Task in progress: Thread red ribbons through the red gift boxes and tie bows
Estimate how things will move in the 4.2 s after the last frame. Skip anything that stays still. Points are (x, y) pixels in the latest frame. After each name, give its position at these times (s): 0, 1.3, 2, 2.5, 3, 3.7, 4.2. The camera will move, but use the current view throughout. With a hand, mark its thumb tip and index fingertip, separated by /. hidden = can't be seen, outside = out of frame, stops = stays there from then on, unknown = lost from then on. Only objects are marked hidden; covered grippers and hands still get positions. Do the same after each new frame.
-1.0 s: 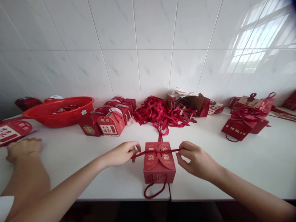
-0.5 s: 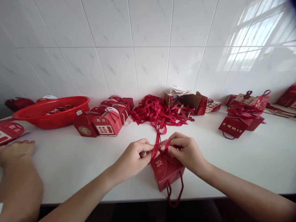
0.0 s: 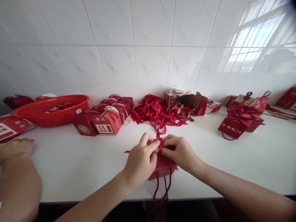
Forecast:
red gift box with rope handle: (162, 165) (157, 173) (167, 159) (222, 135) (238, 114) (220, 111) (220, 111)
red satin ribbon: (160, 146) (159, 153) (156, 145) (224, 123) (240, 104) (235, 109) (235, 109)
left hand: (153, 150)/(161, 148) (150, 148)/(144, 154) (143, 148)/(141, 135) (129, 156)/(127, 141) (131, 156)/(128, 142) (149, 132)/(149, 126) (160, 139)/(157, 128)
right hand: (160, 150)/(160, 155) (179, 150)/(180, 148) (166, 171)/(157, 149) (220, 134)/(220, 123) (219, 117)/(226, 108) (153, 123)/(151, 116) (165, 120)/(167, 114)

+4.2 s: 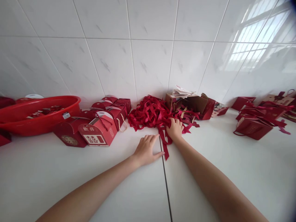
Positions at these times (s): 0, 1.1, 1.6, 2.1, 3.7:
red satin ribbon: hidden (187, 147) hidden hidden (187, 112)
left hand: (163, 153)/(159, 138) (159, 148)/(155, 136) stops
right hand: (168, 126)/(170, 119) (181, 146)/(183, 150) unknown

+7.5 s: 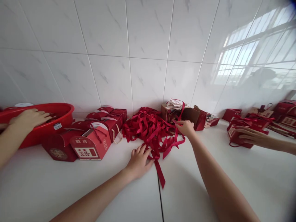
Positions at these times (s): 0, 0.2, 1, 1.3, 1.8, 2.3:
red satin ribbon: (179, 120) (178, 126) (166, 176) (164, 163) (164, 157) (163, 153)
left hand: (153, 159)/(152, 149) (153, 159)/(152, 149) (155, 160)/(151, 140) (158, 171)/(158, 169) (161, 163)/(161, 163) (156, 154)/(156, 163)

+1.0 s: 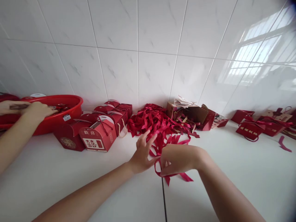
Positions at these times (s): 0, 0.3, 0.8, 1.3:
red satin ribbon: (172, 174) (169, 160) (170, 154) (169, 150)
left hand: (159, 157)/(156, 137) (163, 168)/(163, 166) (166, 160)/(166, 161) (161, 152)/(160, 160)
right hand: (166, 171)/(176, 175) (166, 160)/(168, 162) (172, 148)/(170, 149) (172, 148)/(183, 149)

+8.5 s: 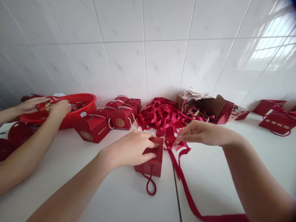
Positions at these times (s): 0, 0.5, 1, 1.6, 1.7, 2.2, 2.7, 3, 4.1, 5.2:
red satin ribbon: (182, 179) (183, 179) (182, 178) (179, 172) (177, 171) (182, 135) (202, 151) (181, 154) (168, 152) (144, 138)
right hand: (179, 141)/(184, 150) (177, 146)/(193, 152) (172, 144)/(172, 152) (169, 137)/(169, 141) (167, 132)/(162, 128) (204, 110)/(201, 113) (237, 107)/(222, 115) (175, 132)/(180, 140) (153, 138)/(156, 142) (152, 139)/(155, 143)

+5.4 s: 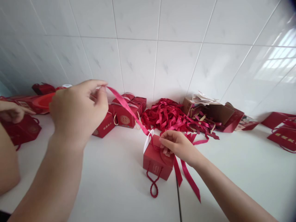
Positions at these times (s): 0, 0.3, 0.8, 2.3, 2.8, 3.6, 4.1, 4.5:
red gift box with rope handle: (159, 158) (158, 161) (158, 162) (171, 188) (168, 184) outside outside outside
red satin ribbon: (144, 129) (163, 140) (169, 146) (171, 172) (172, 158) (205, 182) (226, 184) (228, 191)
left hand: (105, 92)/(106, 82) (145, 119)/(147, 118) (153, 129)/(153, 139) unknown
right hand: (159, 141)/(163, 145) (164, 134)/(167, 139) (175, 143)/(184, 155) (190, 178)/(202, 182) (191, 203)/(181, 181) (246, 147)/(226, 140) (270, 129)/(241, 128) (295, 115)/(263, 120)

